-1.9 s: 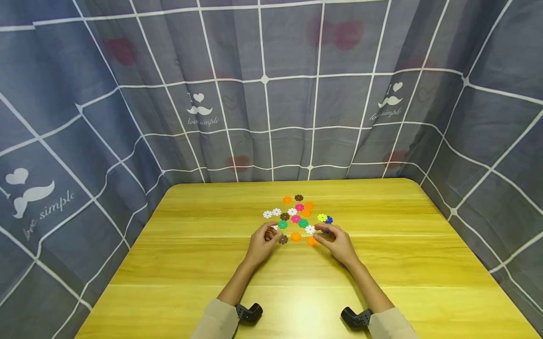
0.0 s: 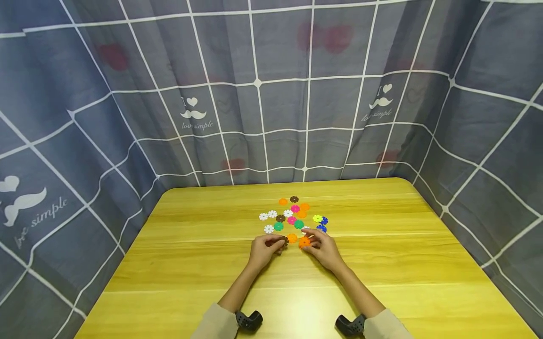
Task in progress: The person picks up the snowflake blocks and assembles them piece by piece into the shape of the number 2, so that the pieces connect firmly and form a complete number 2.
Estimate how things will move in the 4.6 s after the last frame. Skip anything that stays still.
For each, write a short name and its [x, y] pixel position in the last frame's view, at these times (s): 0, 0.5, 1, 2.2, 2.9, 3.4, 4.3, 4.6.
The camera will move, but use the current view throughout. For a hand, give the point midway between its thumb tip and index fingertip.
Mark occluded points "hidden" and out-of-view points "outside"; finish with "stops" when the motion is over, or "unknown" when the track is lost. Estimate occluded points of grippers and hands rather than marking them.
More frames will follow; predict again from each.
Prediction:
brown snowflake block: [284, 242] [289, 243] [292, 244] [291, 248] [292, 243] [292, 243] [297, 242] [297, 240]
left hand: [282, 242] [288, 247] [289, 248] [288, 252] [289, 249] stops

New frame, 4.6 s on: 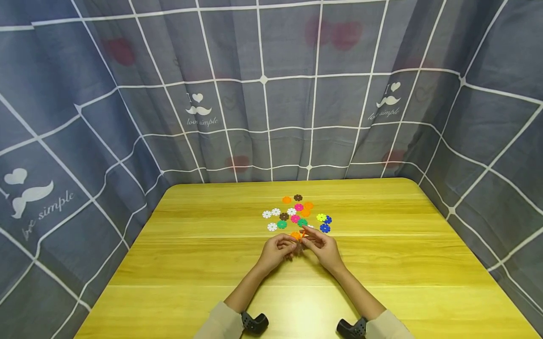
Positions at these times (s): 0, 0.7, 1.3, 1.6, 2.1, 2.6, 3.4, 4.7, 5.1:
brown snowflake block: [300, 239] [298, 236] [295, 235] [295, 236] [297, 240] [299, 239] [298, 239] [288, 236] [287, 236]
orange snowflake block: [302, 234] [298, 234] [296, 238] [296, 238] [294, 238] [291, 238] [292, 240] [281, 243] [280, 243]
left hand: [294, 246] [292, 243] [294, 241] [293, 241] [290, 238] [291, 240] [293, 242] [284, 237] [284, 237]
right hand: [303, 236] [298, 241] [294, 246] [294, 246] [299, 243] [304, 238] [301, 241] [292, 241] [296, 241]

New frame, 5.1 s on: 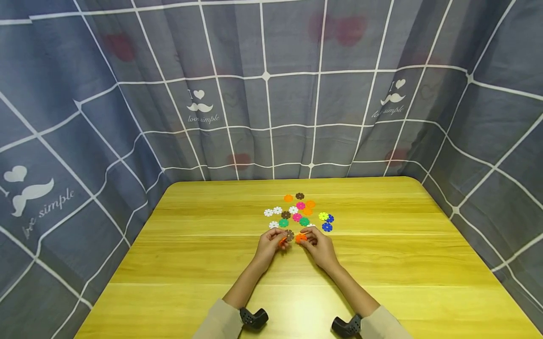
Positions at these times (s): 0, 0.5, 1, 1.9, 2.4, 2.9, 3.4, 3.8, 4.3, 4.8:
white snowflake block: [311, 225] [311, 225] [311, 225] [311, 225] [311, 225] [311, 225] [311, 228] [310, 232] [302, 235] [301, 238]
right hand: [299, 240] [299, 241] [299, 242] [299, 241] [299, 241] [303, 233] [309, 229] [307, 234] [303, 235] [301, 238]

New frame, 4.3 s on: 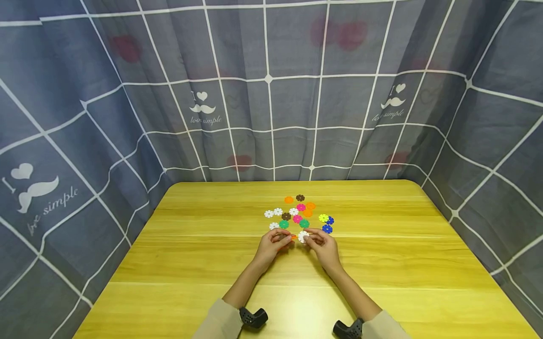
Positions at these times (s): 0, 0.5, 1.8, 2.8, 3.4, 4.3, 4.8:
orange snowflake block: [294, 237] [293, 239] [293, 244] [292, 238] [287, 240] [281, 242] [280, 242]
white snowflake block: [303, 236] [302, 238] [300, 242] [298, 236] [294, 236] [286, 234] [288, 237]
green snowflake block: [305, 223] [305, 223] [305, 223] [305, 223] [305, 223] [301, 230] [296, 238]

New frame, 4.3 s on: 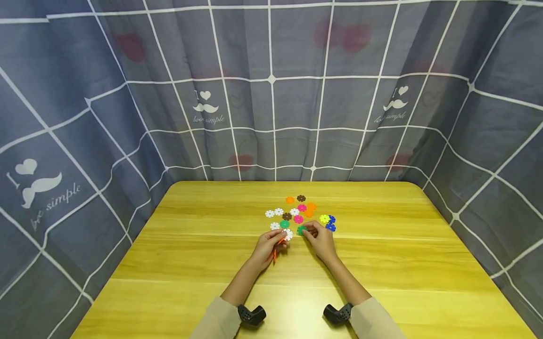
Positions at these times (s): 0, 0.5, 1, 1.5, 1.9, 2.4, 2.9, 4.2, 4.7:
green snowflake block: [302, 230] [297, 238] stops
blue snowflake block: [331, 227] [331, 227] [331, 227] [331, 227] [331, 227] [331, 227] [331, 227] [301, 236] [301, 239]
right hand: [301, 231] [299, 242] [298, 242] [297, 245] [295, 246] [300, 239] [306, 234] [302, 238] [301, 241]

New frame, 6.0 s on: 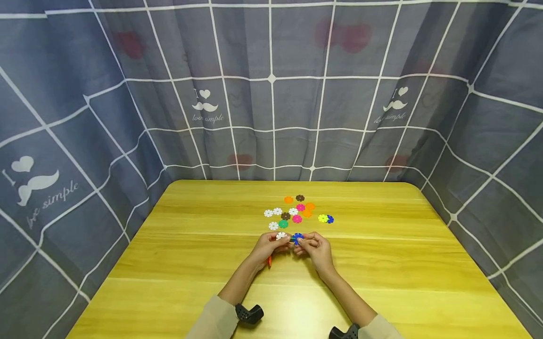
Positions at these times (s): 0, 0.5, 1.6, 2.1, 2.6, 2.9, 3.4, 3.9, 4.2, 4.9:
orange snowflake block: [270, 262] [271, 260] [271, 261] [272, 262] [270, 260] [269, 259] [270, 261] [268, 262] [269, 262] [280, 279]
white snowflake block: [281, 235] [281, 234] [282, 235] [284, 236] [281, 234] [280, 233] [281, 235] [281, 236] [281, 236] [277, 250]
blue snowflake block: [296, 239] [298, 236] [298, 237] [301, 239] [321, 233] [309, 233] [299, 238] [297, 239] [297, 238] [290, 239]
right hand: [298, 241] [299, 237] [298, 237] [299, 237] [316, 232] [308, 233] [300, 239] [297, 242] [297, 239] [296, 236]

